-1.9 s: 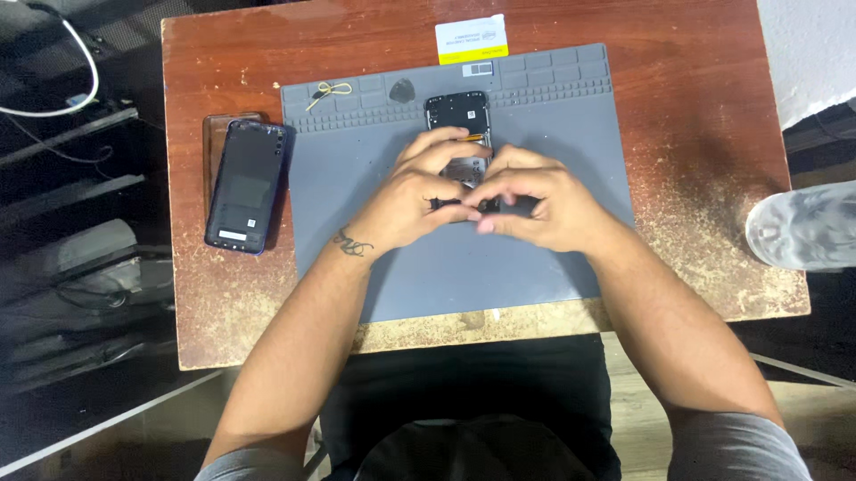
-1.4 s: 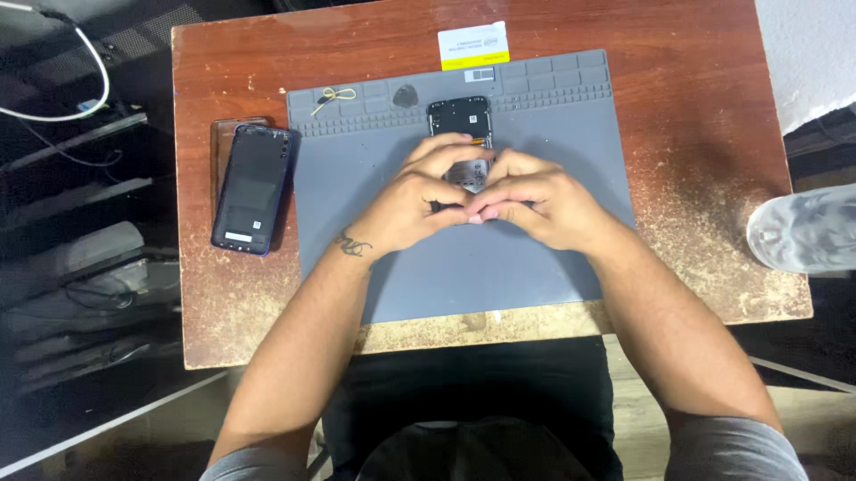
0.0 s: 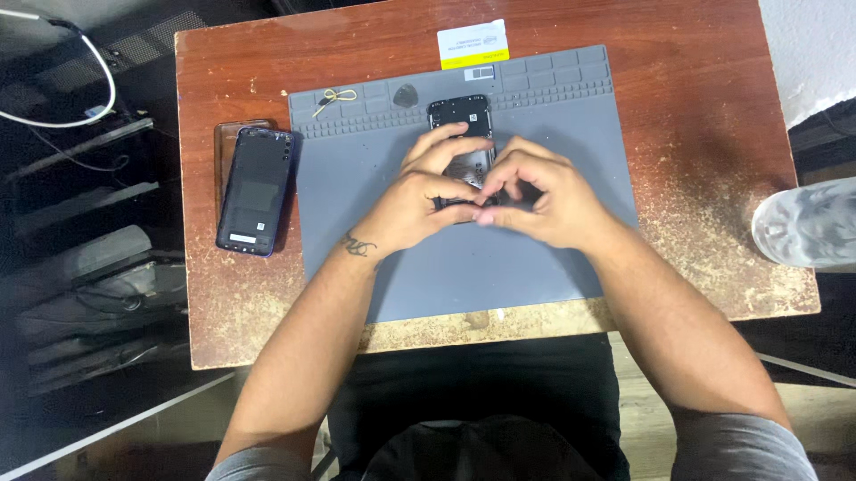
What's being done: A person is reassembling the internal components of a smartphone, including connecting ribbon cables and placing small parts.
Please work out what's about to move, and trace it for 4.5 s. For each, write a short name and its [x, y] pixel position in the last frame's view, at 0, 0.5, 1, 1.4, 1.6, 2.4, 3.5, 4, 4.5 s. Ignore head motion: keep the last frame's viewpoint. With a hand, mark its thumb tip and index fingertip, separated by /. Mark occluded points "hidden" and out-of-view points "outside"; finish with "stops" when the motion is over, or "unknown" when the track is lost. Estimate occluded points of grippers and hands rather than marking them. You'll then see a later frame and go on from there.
small black precision screwdriver: [484, 203] [485, 200] [485, 199] [486, 203] [484, 200] [551, 122] [546, 136] [509, 190] [546, 130]
left hand: [487, 218]/[484, 206] [484, 216]/[483, 204] [482, 217]/[481, 205] [485, 217]/[479, 208] [482, 220]/[476, 209] [508, 206]/[504, 189] [465, 171]/[467, 175] [473, 176]/[471, 175] [436, 149]/[438, 152]
right hand: [476, 219]/[481, 194] [477, 206]/[483, 190] [477, 209]/[486, 192] [478, 216]/[474, 202] [474, 206]/[475, 198] [562, 109]/[551, 103] [547, 134]/[533, 140] [485, 177]/[483, 172] [529, 127]/[536, 123]

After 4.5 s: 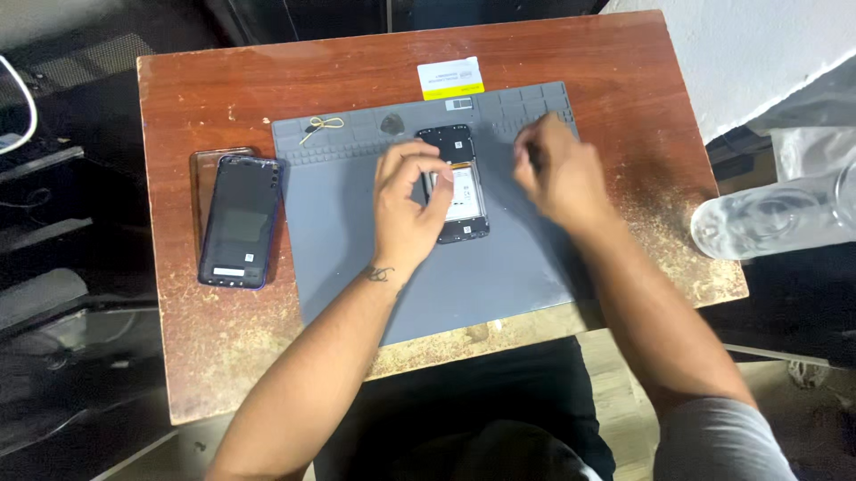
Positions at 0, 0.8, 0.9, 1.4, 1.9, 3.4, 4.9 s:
small black precision screwdriver: [532, 154] [537, 133] [538, 130] [541, 118] hidden [493, 205] [495, 201]
left hand: [444, 172]/[447, 175] [405, 153]/[410, 153] [401, 151]/[406, 151] [407, 146]/[411, 151] [414, 150]/[418, 154] [488, 219]/[487, 215] [484, 215]/[482, 210]
right hand: [517, 151]/[522, 147] [515, 116]/[512, 117] [520, 113]/[516, 111] [528, 114]/[524, 108] [507, 121]/[517, 119] [475, 218]/[492, 208] [476, 209]/[499, 204]

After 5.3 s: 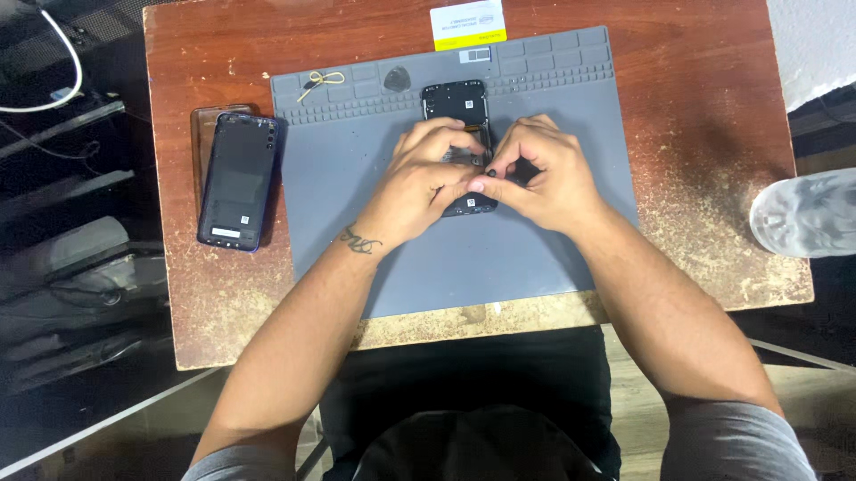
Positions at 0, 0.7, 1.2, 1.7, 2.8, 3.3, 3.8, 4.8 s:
right hand: [468, 180]/[496, 176] [466, 182]/[491, 175] [473, 184]/[488, 180] [474, 182]/[483, 168] [475, 191]/[484, 169] [485, 174]/[477, 177] [486, 176]/[474, 181] [476, 191]/[480, 162]

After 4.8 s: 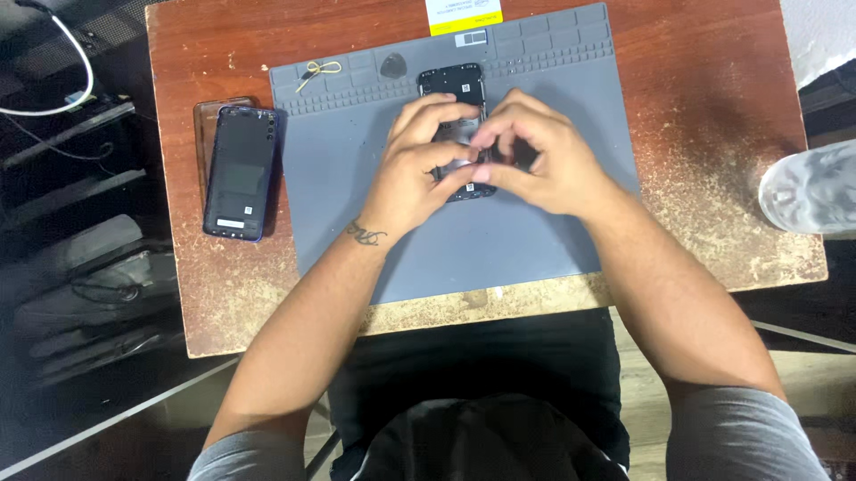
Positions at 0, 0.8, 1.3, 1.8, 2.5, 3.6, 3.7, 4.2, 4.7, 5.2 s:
small black precision screwdriver: [483, 156] [495, 139] [544, 90] [554, 91] [527, 141] hidden hidden [552, 51] [486, 124] [465, 155]
left hand: [483, 168]/[477, 161] [476, 172]/[472, 169] [492, 167]/[482, 175] [497, 164]/[481, 176] [470, 132]/[475, 134] [362, 82]/[371, 76] [364, 80]/[373, 74] [383, 85]/[388, 78] [446, 133]/[447, 109] [461, 167]/[464, 156]
right hand: [472, 172]/[475, 143] [495, 132]/[495, 126] [555, 66]/[551, 69] [568, 64]/[562, 70] [498, 132]/[501, 118] [549, 62]/[546, 70] [542, 52]/[547, 67] [547, 63]/[531, 42] [468, 140]/[484, 120] [445, 164]/[463, 152]

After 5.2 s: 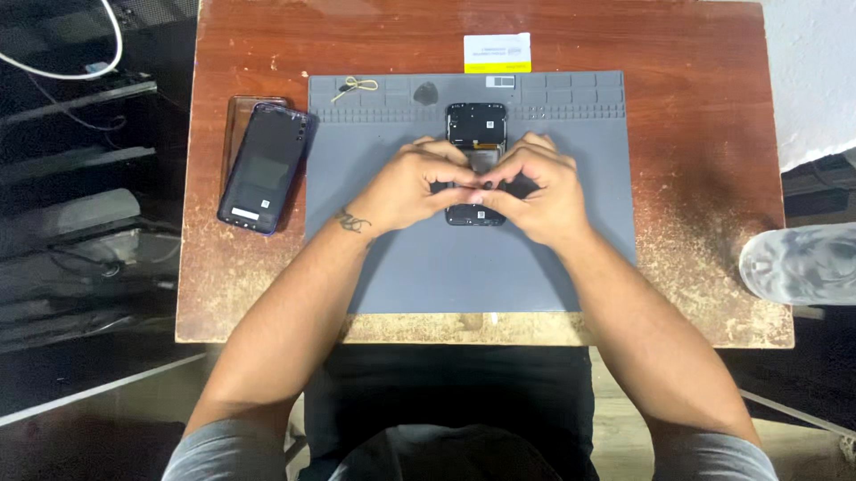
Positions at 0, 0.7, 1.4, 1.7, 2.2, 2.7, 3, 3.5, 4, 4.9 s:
left hand: [479, 196]/[484, 186] [474, 196]/[484, 188] [476, 205]/[477, 181] [477, 204]/[469, 176] [488, 212]/[474, 168] [479, 205]/[483, 156] [480, 205]/[488, 145] [484, 198]/[492, 137] [479, 200]/[493, 135] [479, 205]/[487, 146]
right hand: [468, 191]/[485, 183] [465, 195]/[488, 191] [466, 192]/[486, 191] [464, 196]/[484, 195] [464, 204]/[477, 176] [474, 196]/[465, 192] [474, 194]/[481, 188] [472, 189]/[483, 172] [476, 193]/[488, 175] [484, 190]/[472, 190]

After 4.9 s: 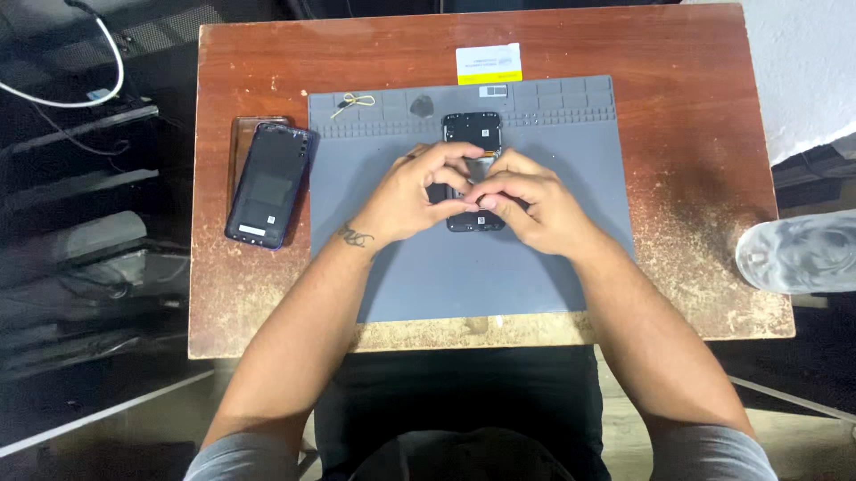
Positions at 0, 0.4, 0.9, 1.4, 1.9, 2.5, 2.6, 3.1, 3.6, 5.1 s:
small black precision screwdriver: [481, 200] [478, 197] [476, 203] [479, 199] [539, 139] [537, 144] [541, 149] [521, 181] [529, 168] [556, 151]
left hand: [479, 211]/[483, 155] [483, 210]/[485, 150] [484, 217]/[483, 156] [477, 216]/[481, 155] [472, 211]/[459, 216] [482, 203]/[480, 214] [479, 208]/[479, 212] [484, 172]/[489, 170] [476, 166]/[474, 166] [449, 148]/[444, 165]
right hand: [482, 197]/[472, 198] [479, 194]/[477, 190] [476, 200]/[475, 193] [477, 197]/[476, 191] [553, 127]/[548, 123] [550, 128]/[548, 123] [552, 131]/[550, 127] [497, 174]/[499, 164] [511, 162]/[513, 158] [543, 152]/[557, 142]

